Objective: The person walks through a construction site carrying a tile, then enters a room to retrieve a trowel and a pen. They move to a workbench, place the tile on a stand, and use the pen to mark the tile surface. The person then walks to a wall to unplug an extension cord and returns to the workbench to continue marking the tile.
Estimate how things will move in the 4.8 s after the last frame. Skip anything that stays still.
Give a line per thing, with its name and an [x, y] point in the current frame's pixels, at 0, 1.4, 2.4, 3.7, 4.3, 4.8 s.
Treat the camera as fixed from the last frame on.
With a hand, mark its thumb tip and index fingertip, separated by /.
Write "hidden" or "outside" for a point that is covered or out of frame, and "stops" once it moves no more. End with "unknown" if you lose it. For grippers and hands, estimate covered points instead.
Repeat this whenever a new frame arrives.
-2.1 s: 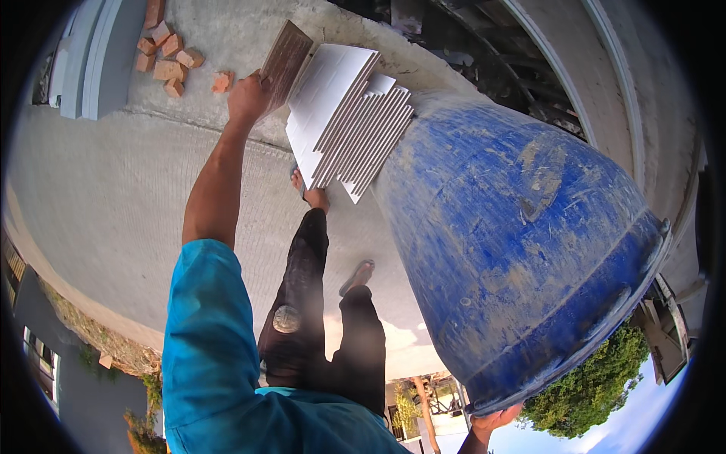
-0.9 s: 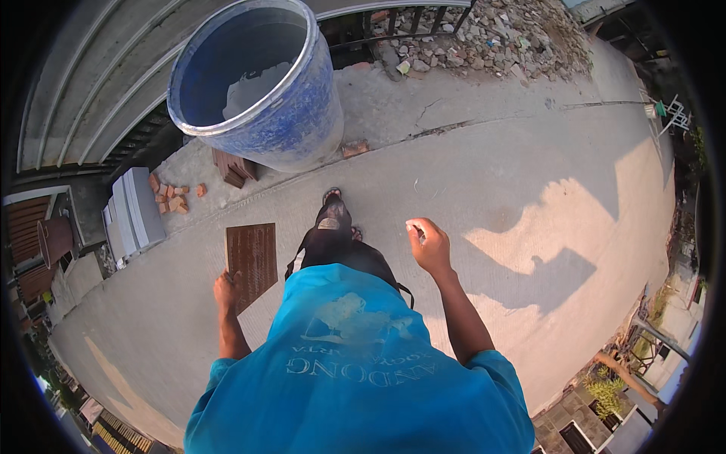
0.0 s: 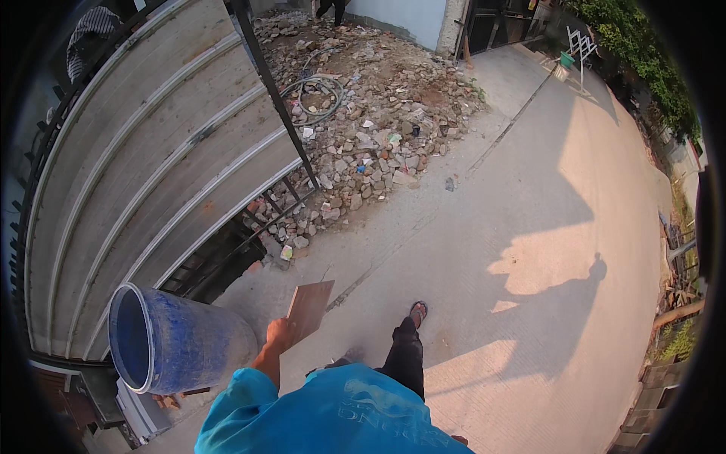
white ceramic tile with brown back: [309, 310] [358, 175] [338, 145] [268, 82] [228, 85] [187, 90]
left hand: [294, 326]/[289, 323] [357, 184]/[352, 190] [340, 145]/[337, 152] [268, 80]/[266, 84] [227, 83]/[226, 88] [188, 87]/[187, 91]
right hand: [452, 433]/[450, 433] [474, 172]/[473, 174] [386, 83]/[384, 84] [301, 36]/[301, 37] [259, 48]/[259, 49] [247, 54]/[248, 56]

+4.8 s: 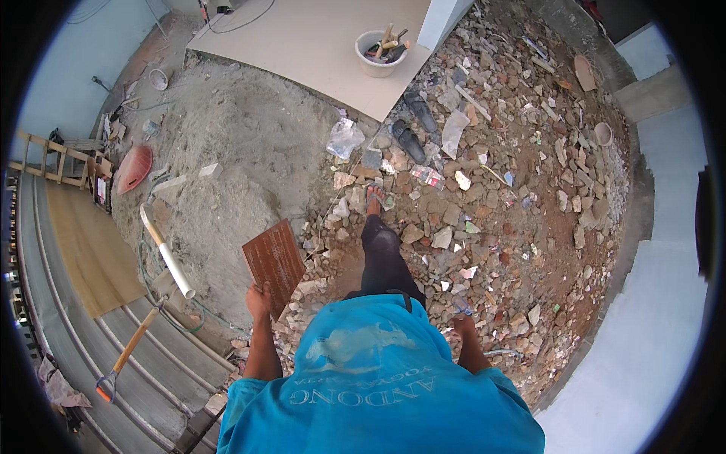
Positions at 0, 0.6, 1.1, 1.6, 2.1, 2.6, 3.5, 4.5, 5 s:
white ceramic tile with brown back: [275, 266] [256, 181] [269, 63] [268, 20] [267, 37] [272, 31] [278, 29] [273, 37] [275, 35]
dark metal chisel: [399, 35] [399, 35] [399, 35] [399, 35] [399, 35] [391, 40] [378, 58] [372, 75] [372, 75]
left hand: [267, 283]/[260, 286] [260, 198]/[248, 207] [255, 61]/[247, 67] [255, 5]/[243, 10] [253, 17]/[245, 20] [260, 12]/[250, 15] [267, 10]/[256, 13] [262, 17]/[251, 19] [264, 16]/[252, 18]
right hand: [453, 315]/[453, 314] [428, 62]/[427, 61] [403, 59]/[407, 63] [379, 48]/[391, 50] [372, 43]/[379, 49] [387, 36]/[393, 37] [371, 44]/[375, 44] [385, 50]/[387, 54] [407, 36]/[407, 41]

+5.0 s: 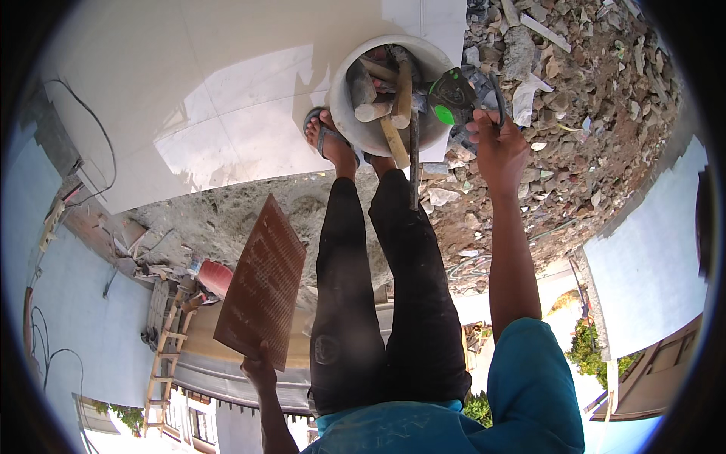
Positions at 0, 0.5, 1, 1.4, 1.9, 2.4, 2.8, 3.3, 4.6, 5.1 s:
white ceramic tile with brown back: [262, 285] [249, 303] [226, 307] [156, 294] [121, 251] hidden hidden hidden hidden hidden
trowel with green label and orange-tipped handle: [467, 102] [420, 79] [431, 95] [431, 95] hidden hidden hidden hidden hidden hidden
left hand: [264, 342]/[259, 348] [254, 360]/[247, 362] [229, 338]/[224, 336] [166, 325]/[164, 319] [135, 289]/[133, 279] [29, 176]/[37, 170] unknown
right hand: [480, 115]/[480, 120] [404, 67]/[403, 75] [461, 171]/[467, 173] [351, 214]/[362, 205] [376, 13]/[381, 18] unknown

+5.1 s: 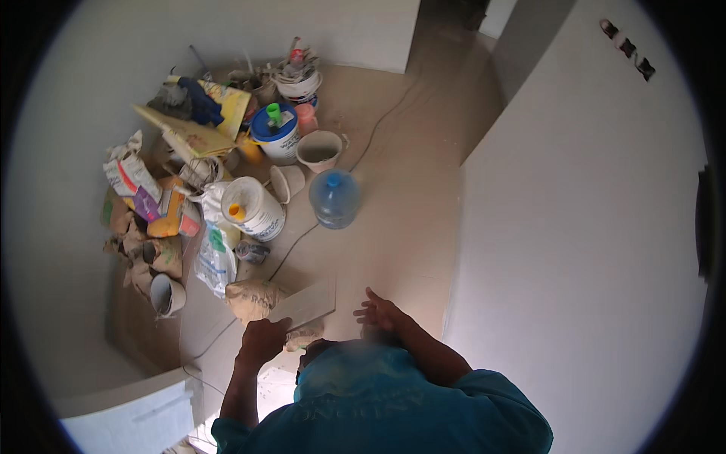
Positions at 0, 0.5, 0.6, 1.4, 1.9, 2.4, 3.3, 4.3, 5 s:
white ceramic tile with brown back: [304, 304] [373, 262] [370, 259] [382, 368] [382, 392] [376, 392] [389, 299] [417, 91] [461, 42]
left hand: [283, 333]/[283, 328] [356, 250]/[363, 246] [358, 244]/[365, 243] [391, 303]/[415, 300] [369, 283]/[380, 279] [383, 298]/[384, 291] [311, 258]/[299, 264] [329, 163]/[328, 170] [386, 44]/[384, 48]
right hand: [369, 292]/[362, 306] [391, 271]/[381, 264] [378, 273]/[378, 265] [374, 374]/[378, 375] [374, 399]/[372, 398] [371, 398]/[370, 397] [394, 323]/[399, 318] [432, 91]/[429, 95] [464, 46]/[467, 46]

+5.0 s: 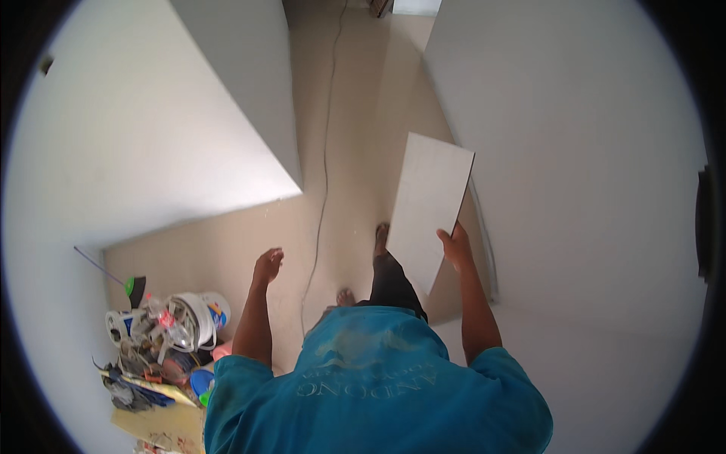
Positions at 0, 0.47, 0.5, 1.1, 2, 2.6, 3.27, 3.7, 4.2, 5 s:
white ceramic tile with brown back: [429, 208] [423, 162] [423, 163] [404, 80] outside outside outside outside outside outside
left hand: [280, 257]/[280, 254] [296, 208]/[297, 213] [296, 210]/[297, 213] [300, 62]/[299, 67] [300, 27]/[301, 31] outside outside outside outside outside
right hand: [439, 232]/[443, 218] [449, 180]/[442, 171] [449, 179]/[441, 171] [423, 89]/[418, 86] outside outside outside outside outside outside

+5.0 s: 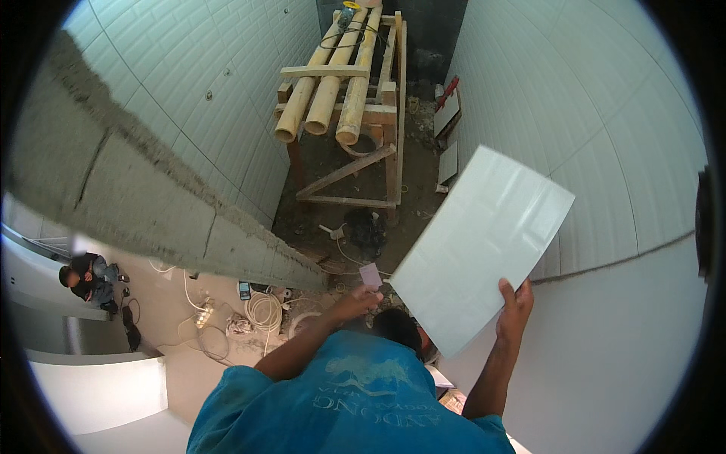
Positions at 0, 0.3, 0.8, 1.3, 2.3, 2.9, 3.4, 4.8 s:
white ceramic tile with brown back: [481, 247] [410, 149] [306, 113] [300, 108] [298, 121] [331, 80] stops
orange bucket with tools: [366, 3] hidden hidden hidden hidden hidden hidden outside
left hand: [379, 296]/[378, 289] [334, 222]/[352, 213] [297, 148]/[291, 146] [293, 137]/[288, 137] [283, 141]/[281, 149] [390, 78]/[382, 79] [389, 85]/[378, 83] [365, 21]/[364, 20]
right hand: [503, 279]/[509, 264] [451, 157]/[450, 150] [350, 90]/[344, 90] [345, 89]/[341, 92] [447, 75]/[443, 73] [454, 14]/[454, 17] [437, 6]/[437, 7] outside

